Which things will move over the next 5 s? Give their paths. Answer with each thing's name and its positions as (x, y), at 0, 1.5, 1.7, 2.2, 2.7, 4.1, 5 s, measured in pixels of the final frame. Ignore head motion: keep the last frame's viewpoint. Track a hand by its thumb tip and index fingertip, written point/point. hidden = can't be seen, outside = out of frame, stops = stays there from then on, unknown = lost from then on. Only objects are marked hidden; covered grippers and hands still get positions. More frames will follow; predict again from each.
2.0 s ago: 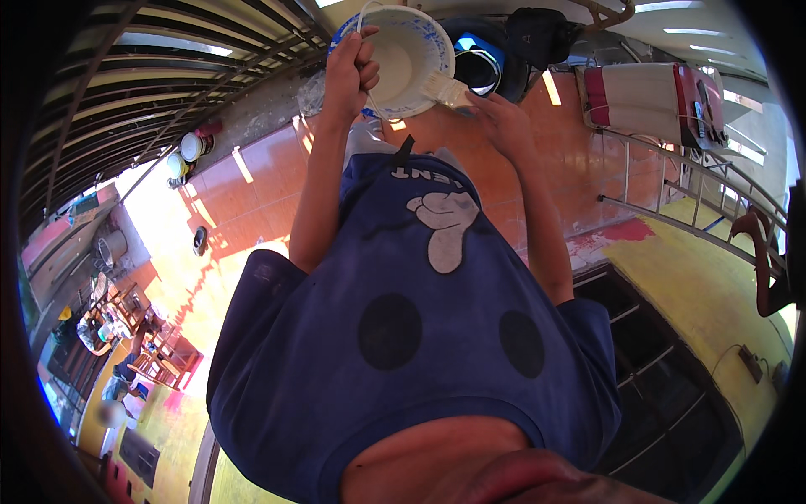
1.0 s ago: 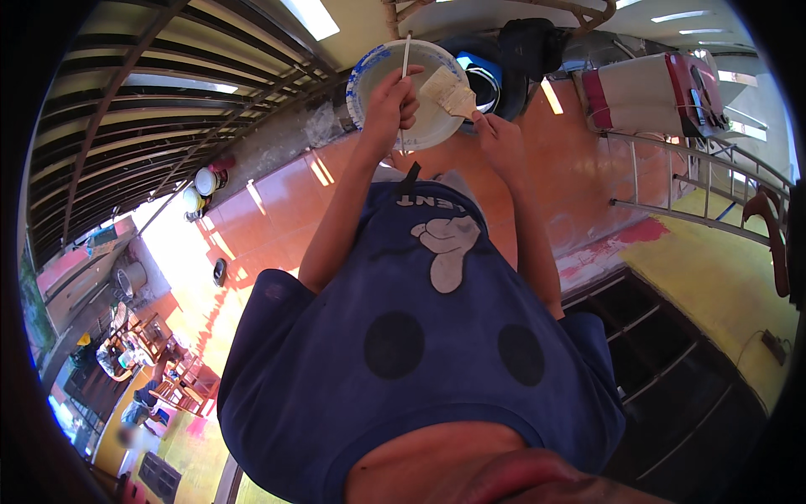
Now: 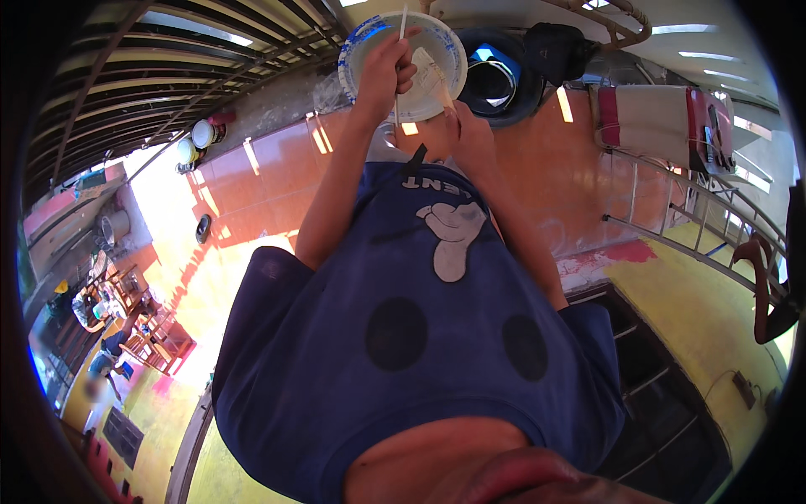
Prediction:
blue paint bucket with white handle: (403, 67) (321, 75) (312, 67) (275, 64) (234, 105) (173, 129) hidden
wide paintbrush: (432, 83) (395, 36) (364, 42) (335, 18) outside hidden hidden
left hand: (405, 40)/(420, 29) (314, 51)/(324, 32) (301, 46)/(312, 28) (263, 49)/(272, 34) (221, 102)/(224, 88) (147, 148)/(153, 142) unknown
right hand: (450, 111)/(451, 103) (411, 74)/(409, 67) (392, 67)/(392, 63) (360, 32)/(356, 47) outside unknown

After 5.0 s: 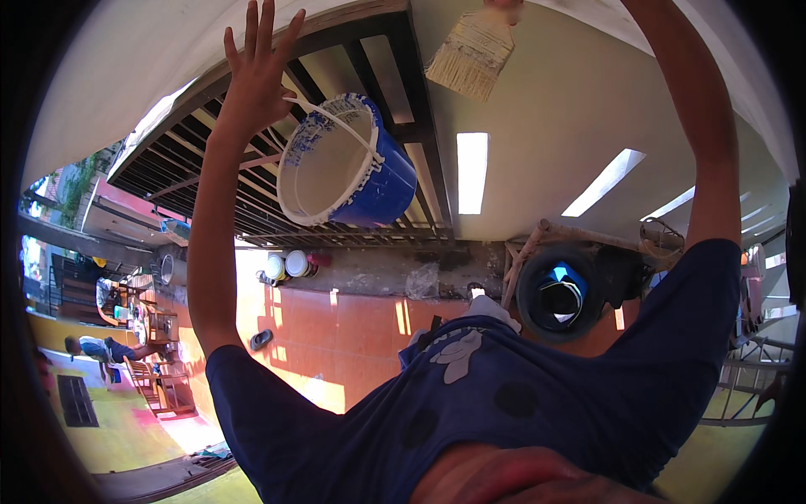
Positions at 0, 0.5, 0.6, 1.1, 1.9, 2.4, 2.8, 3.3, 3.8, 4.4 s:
blue paint bucket with white handle: (346, 164) (331, 168) (326, 164) (344, 157) (335, 154) (352, 150) (347, 147) stops
wide paintbrush: (475, 50) (506, 97) (501, 80) (442, 32) (435, 53) (586, 77) (467, 26) (456, 26) (535, 40) (460, 48)
white tarp: (151, 57) (147, 53) (147, 52) (147, 34) (160, 14) (149, 19) (140, 20) (149, 5) (157, 5) (167, 32)
left hand: (290, 82)/(309, 9) (271, 61)/outside (270, 60)/outside (265, 59)/outside (258, 57)/outside (292, 47)/outside (317, 46)/outside (292, 19)/outside (281, 12)/outside (293, 2)/outside
right hand: (497, 9)/(495, 21) (532, 80)/(531, 84) (527, 83)/(526, 82) (460, 56)/(460, 46) (450, 65)/(448, 58) (587, 94)/(591, 87) (466, 56)/(475, 51) (479, 40)/(472, 38) (521, 73)/(537, 56) (465, 95)/(461, 71)

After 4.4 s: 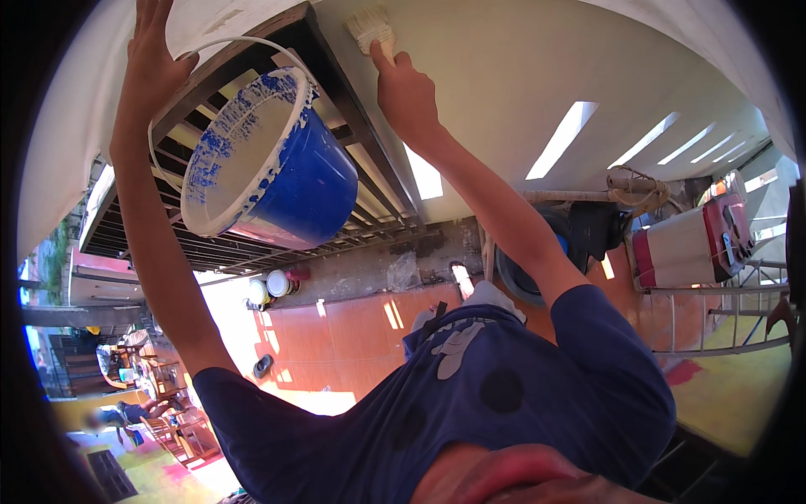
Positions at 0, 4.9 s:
blue paint bucket with white handle: (268, 163) (292, 235)
wide paintbrush: (374, 34) (494, 257)
white tarp: (82, 107) (595, 72)
left hand: (191, 38)/outside (227, 167)/(217, 129)
right hand: (390, 81)/(380, 57) (502, 260)/(497, 265)

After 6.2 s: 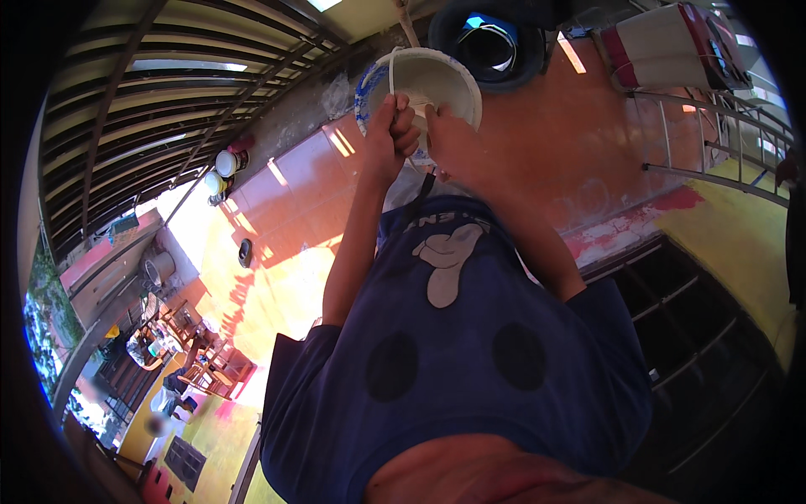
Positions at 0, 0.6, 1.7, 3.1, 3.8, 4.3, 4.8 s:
blue paint bucket with white handle: (418, 103) (422, 100) (428, 107) (369, 122) (339, 118) (320, 125) (301, 133)
wide paintbrush: (422, 111) (421, 94) (425, 105) (398, 122) (384, 85) (358, 93) (333, 42)
left hand: (389, 98)/(403, 107) (433, 117)/(444, 135) (442, 121)/(455, 136) (352, 121)/(354, 102) (315, 118)/(317, 100) (295, 125)/(293, 107) (271, 125)/(277, 122)
right hand: (428, 133)/(428, 116) (410, 104)/(410, 103) (456, 116)/(452, 111) (425, 147)/(422, 127) (410, 131)/(412, 115) (392, 119)/(398, 104) (346, 62)/(340, 84)

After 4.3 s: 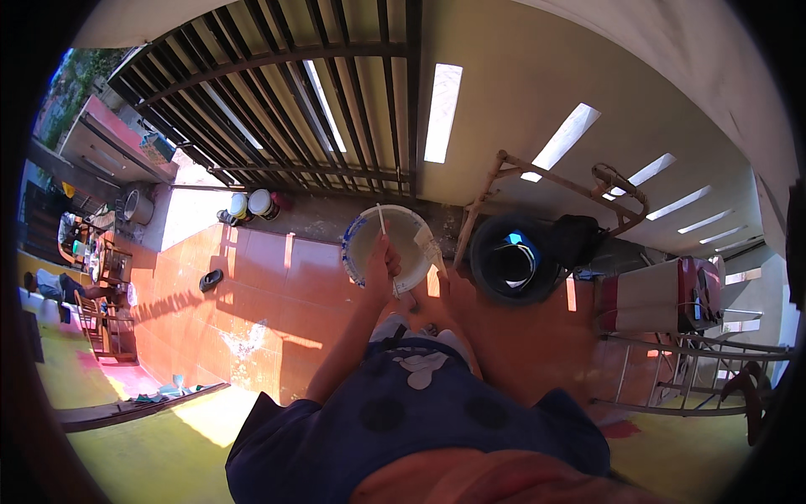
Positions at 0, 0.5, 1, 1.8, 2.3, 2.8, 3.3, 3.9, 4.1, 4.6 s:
blue paint bucket with white handle: (389, 249) (378, 245) (401, 242) (402, 226) (405, 223) (393, 248) (377, 264) (376, 252) stops
wide paintbrush: (431, 248) (454, 208) (456, 199) (447, 246) (446, 236) (411, 249) (398, 256) (386, 262) (398, 252) (468, 221)
white tarp: (139, 19) (139, 19) hidden hidden hidden hidden hidden hidden hidden outside
left hand: (385, 237)/(388, 224) (375, 224)/(379, 226) (410, 224)/(407, 226) (388, 206)/(399, 203) (392, 202)/(402, 202) (389, 246)/(392, 243) (369, 261)/(371, 260) (348, 274)/(350, 269) (376, 260)/(379, 253) outside
right hand: (442, 282)/(450, 274) (452, 227)/(438, 238) (450, 219)/(437, 232) (467, 265)/(466, 252) (463, 248)/(464, 246) (417, 260)/(417, 265) (405, 263)/(407, 266) (395, 271)/(399, 272) (407, 259)/(408, 269) (479, 240)/(470, 248)

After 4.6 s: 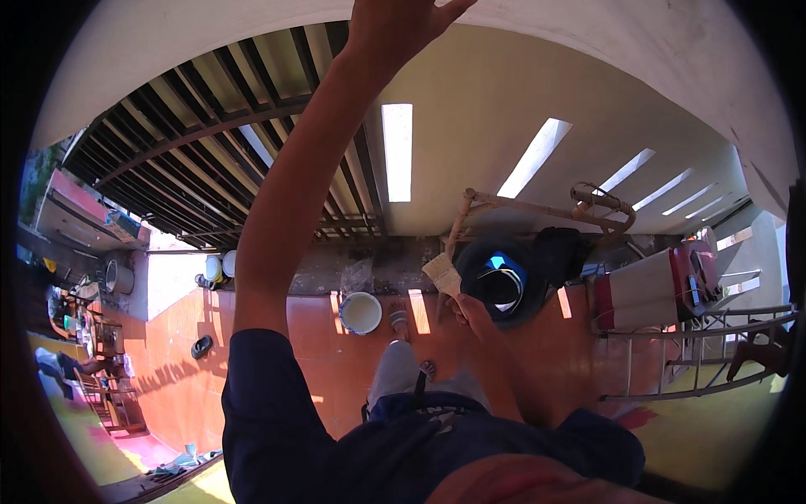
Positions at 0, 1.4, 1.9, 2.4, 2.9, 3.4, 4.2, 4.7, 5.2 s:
wide paintbrush: (443, 276) (439, 115) outside (433, 0) outside (408, 103) (399, 83) (388, 113) (386, 88)
white tarp: (164, 44) outside outside outside outside outside outside outside outside
right hand: (459, 295)/(450, 305) (457, 140)/(453, 129) (405, 12)/(407, 3) (439, 16)/(454, 6) (409, 15)/outside (412, 113)/(422, 103) (405, 102)/(415, 88) (392, 129)/(396, 115) (388, 112)/(396, 97)

